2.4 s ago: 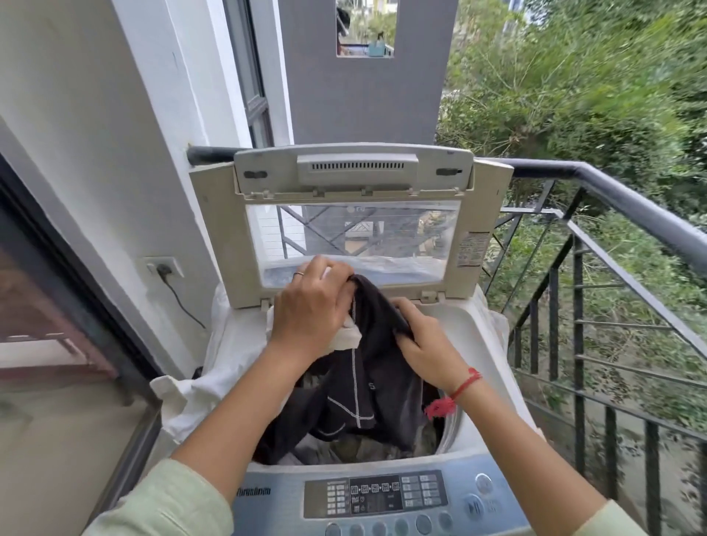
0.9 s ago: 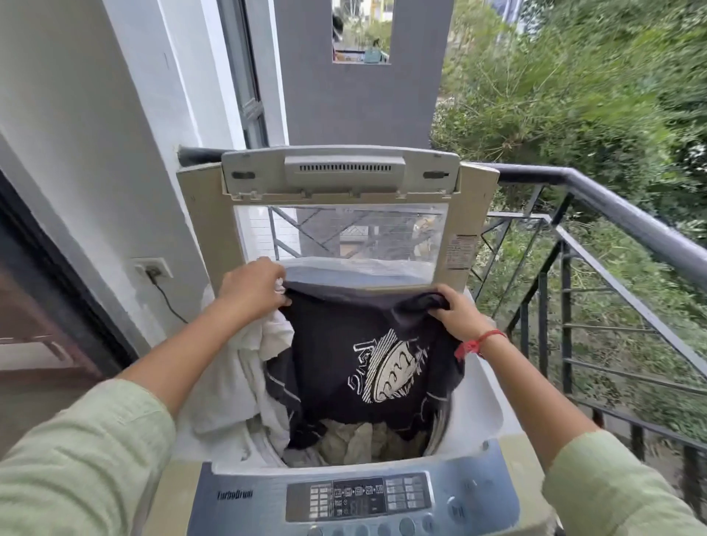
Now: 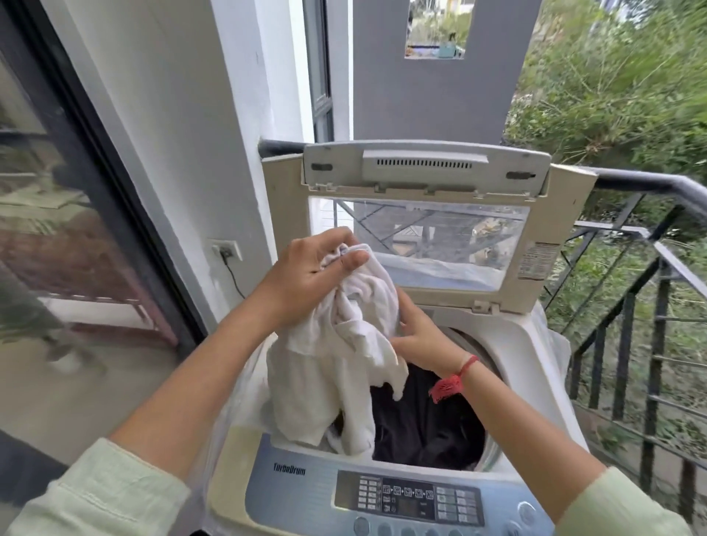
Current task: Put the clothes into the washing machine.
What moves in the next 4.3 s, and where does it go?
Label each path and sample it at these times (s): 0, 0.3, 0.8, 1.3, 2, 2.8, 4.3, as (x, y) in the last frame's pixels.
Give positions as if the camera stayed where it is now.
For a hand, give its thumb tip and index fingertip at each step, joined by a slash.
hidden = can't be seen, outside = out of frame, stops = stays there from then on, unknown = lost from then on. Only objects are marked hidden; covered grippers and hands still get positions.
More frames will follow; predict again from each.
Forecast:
white garment: (331, 348) (372, 354) (450, 351) (450, 355) (407, 317) (391, 425) (384, 390)
left hand: (366, 247)/(353, 263) (355, 287)/(326, 267) (319, 227)/(335, 219) (370, 270)/(379, 281) (322, 325)/(349, 313) (352, 452)/(359, 410) outside
right hand: (364, 340)/(362, 293) (428, 247)/(421, 264) (515, 231)/(535, 256) (467, 295)/(487, 292) (504, 328)/(470, 292) (437, 472)/(412, 414) outside/(99, 526)

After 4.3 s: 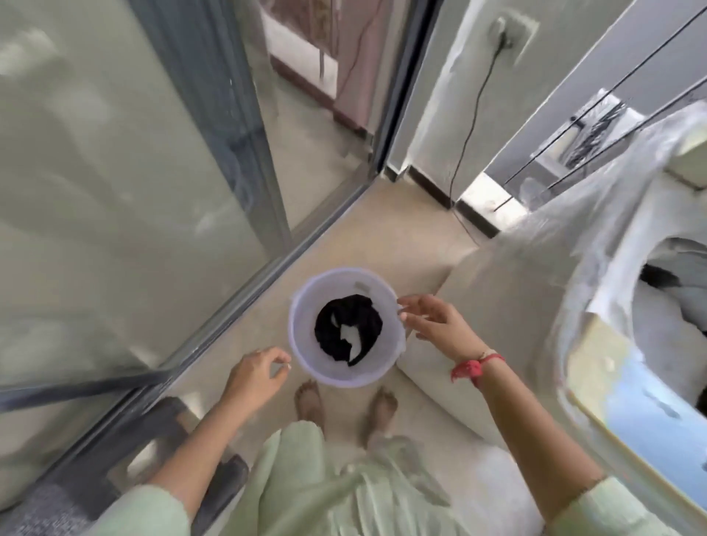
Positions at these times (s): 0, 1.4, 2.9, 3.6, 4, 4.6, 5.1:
black trousers: (347, 328) (366, 290) (332, 309) (355, 291) (362, 345) (449, 344) outside
left hand: (288, 368)/(290, 363) (346, 269)/(341, 273) (242, 257)/(237, 228) (223, 153)/(224, 143) (257, 195)/(277, 154) (361, 164)/(329, 145) outside
right hand: (397, 321)/(393, 310) (398, 274)/(406, 283) (477, 220)/(472, 213) (508, 237)/(503, 219) (525, 326)/(497, 293) outside outside

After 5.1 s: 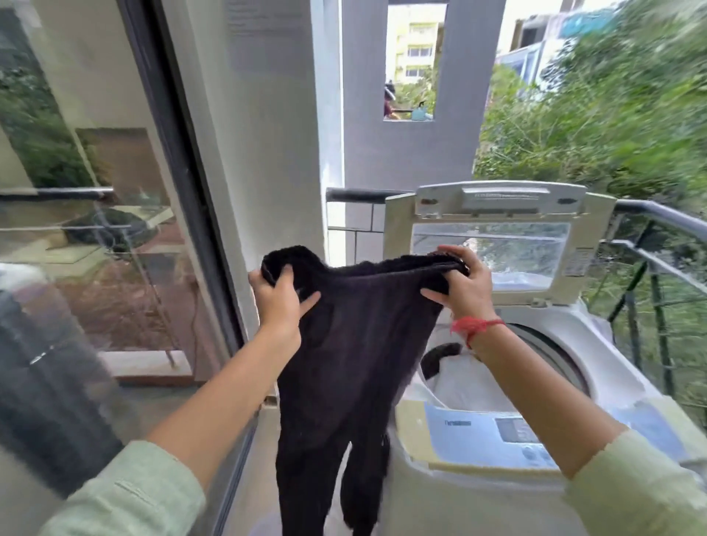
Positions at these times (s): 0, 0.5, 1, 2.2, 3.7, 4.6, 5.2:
black trousers: (348, 365) (563, 266) (497, 368) (465, 333) (492, 409) (490, 440) (495, 429)
left hand: (288, 264)/(281, 265) (548, 185)/(536, 177) (522, 337)/(501, 311) (441, 334)/(440, 328) (477, 393)/(434, 384) (481, 458)/(460, 411) (474, 431)/(458, 403)
right hand: (444, 277)/(434, 252) (701, 211)/(699, 173) (551, 364)/(530, 351) (528, 320)/(512, 304) (485, 405)/(496, 424) (517, 464)/(480, 411) (512, 434)/(476, 405)

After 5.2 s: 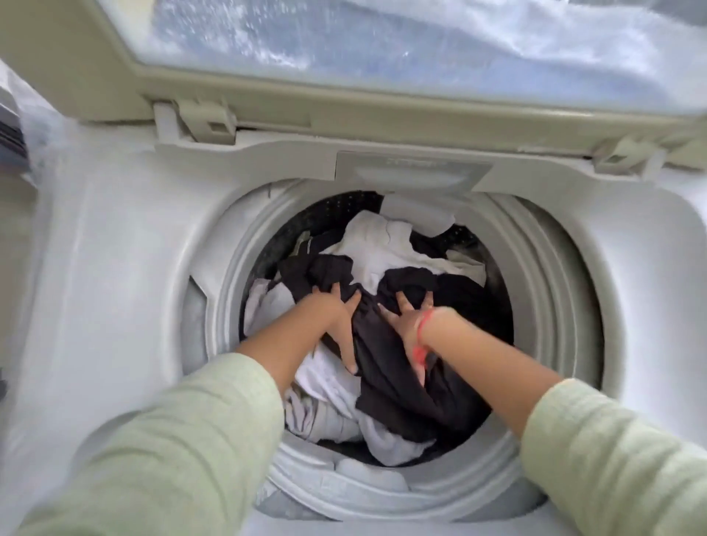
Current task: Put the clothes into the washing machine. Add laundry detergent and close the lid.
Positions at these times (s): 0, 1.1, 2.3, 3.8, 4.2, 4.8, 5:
black trousers: (398, 343) (402, 332) (379, 396) stops
left hand: (352, 365)/(357, 290) (334, 426)/(314, 327) unknown
right hand: (413, 374)/(384, 299) (400, 423)/(340, 363) unknown

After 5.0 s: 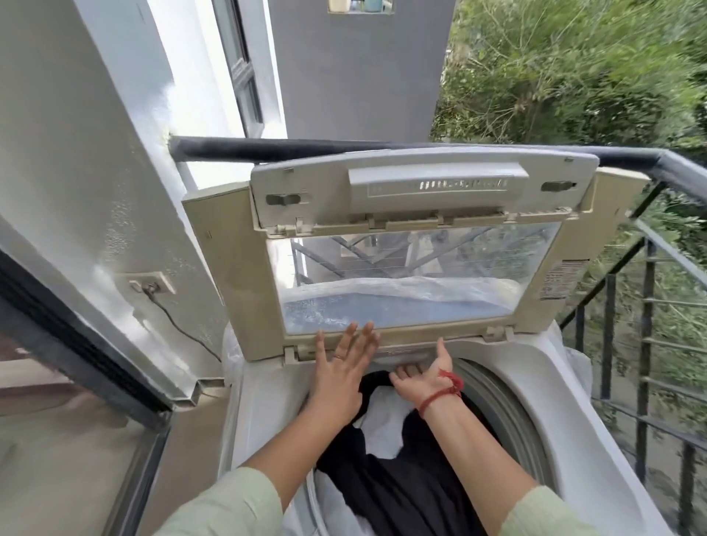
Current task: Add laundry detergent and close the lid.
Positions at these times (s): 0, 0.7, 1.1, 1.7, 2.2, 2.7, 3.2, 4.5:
grey detergent drawer: (400, 356) (396, 364) (401, 367) stops
left hand: (361, 378)/(371, 328) (358, 390)/(370, 328) (358, 392)/(371, 329) (386, 429)/(361, 362) outside unknown
right hand: (434, 335)/(410, 358) (410, 360)/(406, 364) (412, 371)/(406, 373) (419, 434)/(407, 431) outside unknown

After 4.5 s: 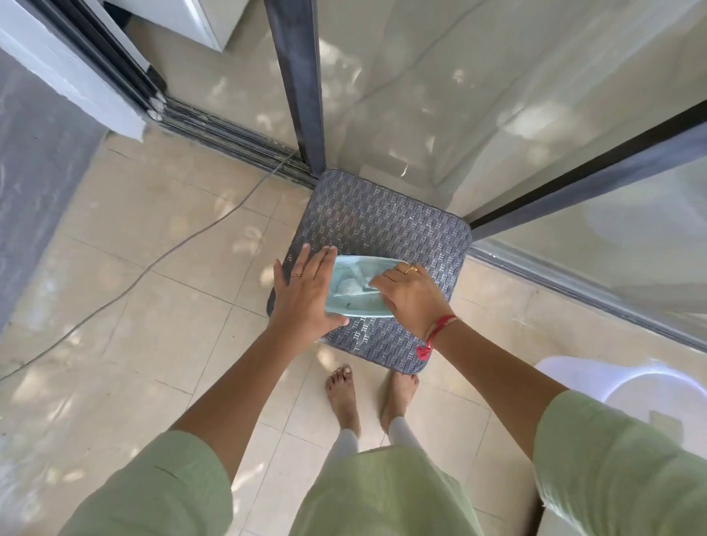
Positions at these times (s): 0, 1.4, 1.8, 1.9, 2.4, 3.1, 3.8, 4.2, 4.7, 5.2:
small pale green scoop: (353, 286) (348, 302) (404, 312) (441, 333) hidden hidden hidden hidden hidden hidden
left hand: (347, 319)/(329, 246) (339, 317)/(334, 247) (343, 329)/(322, 253) (354, 339)/(327, 259) outside/(664, 475) unknown
right hand: (388, 297)/(377, 290) (363, 295)/(356, 299) (411, 313)/(403, 304) (431, 323)/(424, 314) outside unknown

